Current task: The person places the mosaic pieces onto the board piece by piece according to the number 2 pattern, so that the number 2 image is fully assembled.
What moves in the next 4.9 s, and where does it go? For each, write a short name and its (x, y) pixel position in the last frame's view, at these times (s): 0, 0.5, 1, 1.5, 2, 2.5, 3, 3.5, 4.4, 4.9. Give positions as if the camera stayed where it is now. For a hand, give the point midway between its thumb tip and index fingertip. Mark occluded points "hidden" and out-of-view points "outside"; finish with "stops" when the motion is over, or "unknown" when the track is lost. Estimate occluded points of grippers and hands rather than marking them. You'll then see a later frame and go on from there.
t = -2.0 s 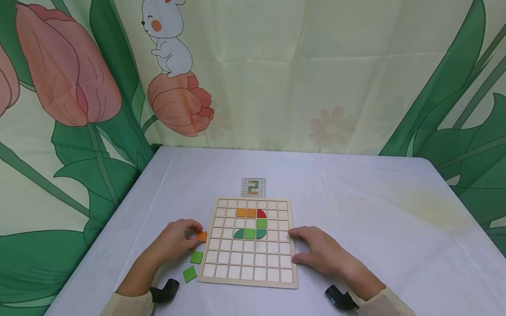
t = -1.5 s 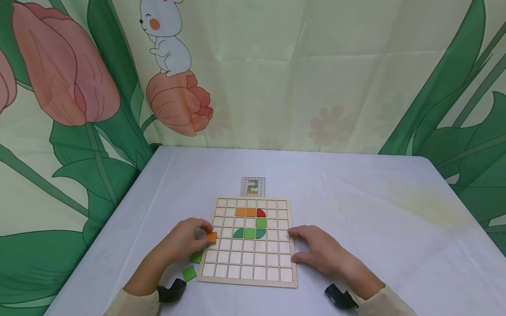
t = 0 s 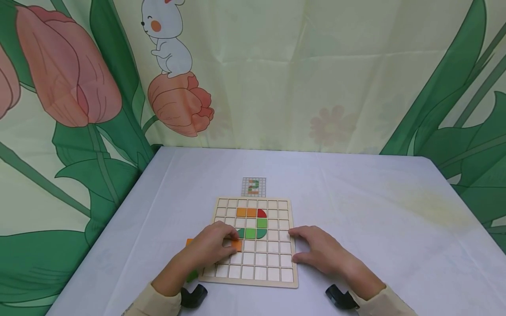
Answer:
green square tile: (197, 257) (197, 257) (197, 257) (197, 257) (197, 257) (197, 257) (197, 257) (199, 256) (198, 253) (200, 247)
left hand: (241, 248) (241, 246) (242, 247) (240, 245) (227, 241) (212, 236) (204, 246) (205, 254) (203, 252) (203, 249)

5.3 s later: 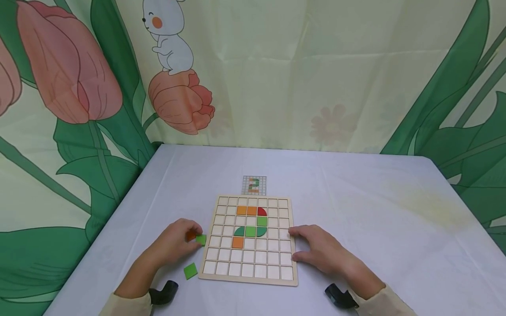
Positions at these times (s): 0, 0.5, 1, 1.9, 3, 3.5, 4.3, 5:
green square tile: (201, 240) (206, 236) (216, 236) (232, 249) (235, 253) stops
left hand: (205, 242) (210, 238) (220, 238) (237, 250) (237, 255) (239, 256) (239, 253) (239, 252)

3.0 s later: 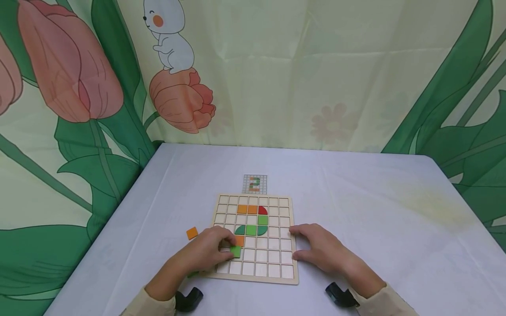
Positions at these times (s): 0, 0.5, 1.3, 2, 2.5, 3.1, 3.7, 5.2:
left hand: (238, 254) (239, 255) (240, 252) (240, 251) (240, 251) (229, 243) (211, 240) (200, 258)

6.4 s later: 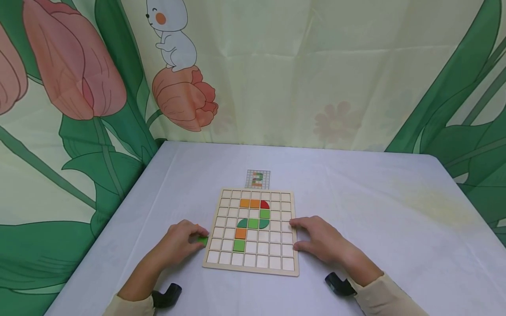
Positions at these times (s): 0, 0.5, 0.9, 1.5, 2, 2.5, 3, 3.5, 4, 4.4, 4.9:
green square tile: (202, 241) (203, 239) (202, 239) (208, 235) (229, 237) (244, 240) (252, 245) stops
left hand: (209, 243) (208, 241) (207, 241) (214, 237) (234, 239) (249, 242) (257, 246) (260, 249) (257, 248) stops

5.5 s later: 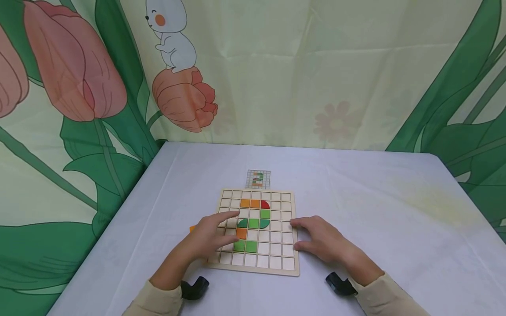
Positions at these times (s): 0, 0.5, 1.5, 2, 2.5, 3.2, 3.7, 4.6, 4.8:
orange square tile: (192, 229) (192, 229) (194, 229) (195, 230) (195, 229) (197, 225) (208, 224) (227, 226) (229, 225)
left hand: (242, 227) (217, 221) (200, 229) (198, 231) (198, 231) (200, 227) (212, 224) (231, 227) (234, 226)

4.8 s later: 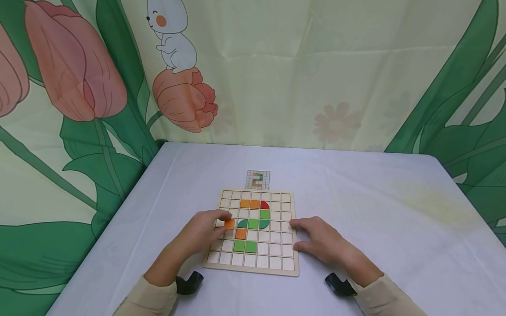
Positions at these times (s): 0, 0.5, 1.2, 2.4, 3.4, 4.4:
orange square tile: (229, 225) (237, 223) (250, 230) (261, 244) (262, 249) (264, 248)
left hand: (234, 226) (241, 225) (256, 231) (266, 245) (268, 249) (269, 250)

